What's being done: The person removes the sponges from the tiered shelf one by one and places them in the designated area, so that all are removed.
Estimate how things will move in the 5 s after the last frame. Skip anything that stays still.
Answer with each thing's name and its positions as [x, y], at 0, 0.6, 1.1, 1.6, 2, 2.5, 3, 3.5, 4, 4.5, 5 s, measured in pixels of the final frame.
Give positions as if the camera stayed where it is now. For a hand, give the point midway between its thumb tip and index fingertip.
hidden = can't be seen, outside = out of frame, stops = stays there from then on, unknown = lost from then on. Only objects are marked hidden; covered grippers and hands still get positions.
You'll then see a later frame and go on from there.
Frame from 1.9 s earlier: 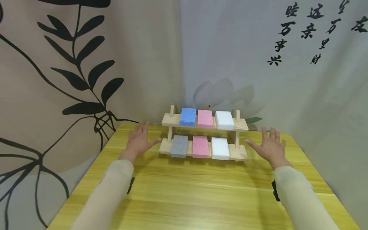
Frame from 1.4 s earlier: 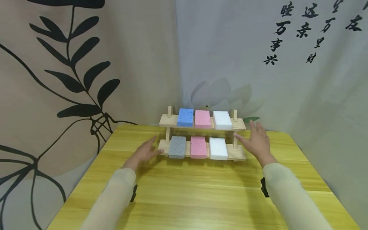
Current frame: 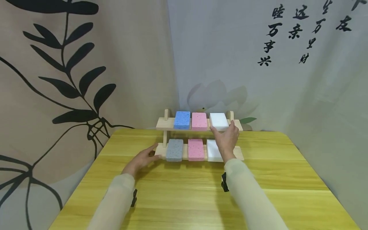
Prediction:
white sponge: [219, 121] [219, 121] [220, 122] [232, 115] [253, 121] [256, 128] [259, 137] [258, 145] [256, 153] [254, 156] [254, 156]
right hand: [218, 123] [216, 124] [218, 124] [230, 120] [250, 127] [253, 134] [257, 143] [256, 151] [254, 159] [252, 163] [252, 163]

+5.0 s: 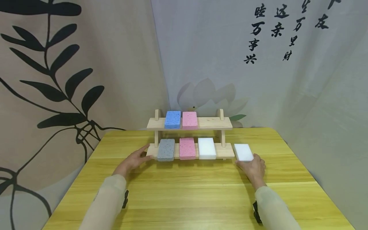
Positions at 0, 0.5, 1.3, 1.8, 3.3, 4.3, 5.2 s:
pink sponge: [190, 120] [190, 120] [190, 120] [190, 120] [191, 120] [211, 124] [259, 135]
right hand: [243, 159] [243, 152] [222, 132] [199, 125] [189, 125] [209, 130] [257, 141]

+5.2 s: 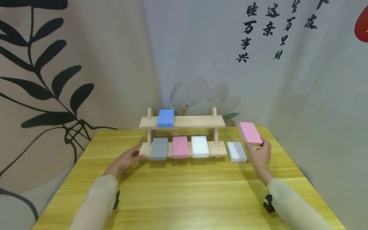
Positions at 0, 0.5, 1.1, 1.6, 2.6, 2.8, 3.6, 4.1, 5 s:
pink sponge: [251, 133] [256, 142] [253, 148] [252, 151] [248, 149] stops
right hand: [249, 139] [255, 148] [253, 153] [251, 156] [241, 136] [234, 133] [202, 127] [182, 123] [166, 122]

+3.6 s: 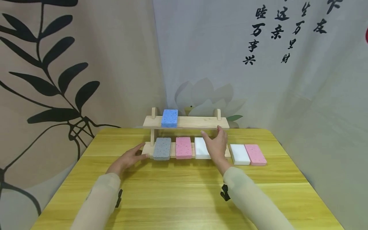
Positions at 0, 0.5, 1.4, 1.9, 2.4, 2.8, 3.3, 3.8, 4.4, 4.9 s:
blue sponge: [170, 118] [170, 118] [170, 118] [170, 118] [170, 117] [172, 117] [175, 116] [181, 115] [216, 118] [246, 133]
right hand: [206, 128] [187, 123] [171, 122] [167, 122] [167, 121] [168, 122] [174, 121] [181, 120] [217, 124] [245, 140]

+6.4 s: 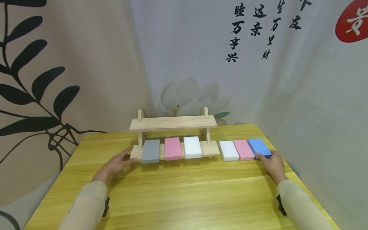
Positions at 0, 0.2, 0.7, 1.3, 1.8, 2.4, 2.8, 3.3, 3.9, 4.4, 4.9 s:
left hand: [132, 152] [132, 152] [132, 152] [132, 152] [132, 152] [131, 151] [127, 148] [137, 152] [145, 156] stops
right hand: [260, 153] [260, 154] [261, 146] [252, 137] [233, 131] [214, 145] [210, 148] stops

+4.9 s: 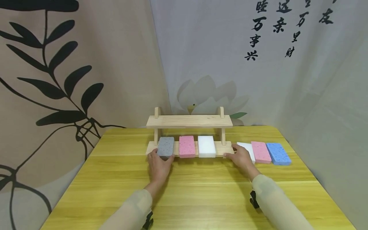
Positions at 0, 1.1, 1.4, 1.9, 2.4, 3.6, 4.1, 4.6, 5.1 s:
gray sponge: [166, 148] [126, 146] [121, 147] [119, 151] stops
pink sponge: [187, 146] [187, 146] [187, 146] [187, 146] [187, 146] [187, 146] [186, 146] [184, 150] [144, 147]
left hand: [162, 152] [121, 151] [115, 152] [114, 156] [120, 146] [182, 151] [184, 151] [179, 156] [139, 153]

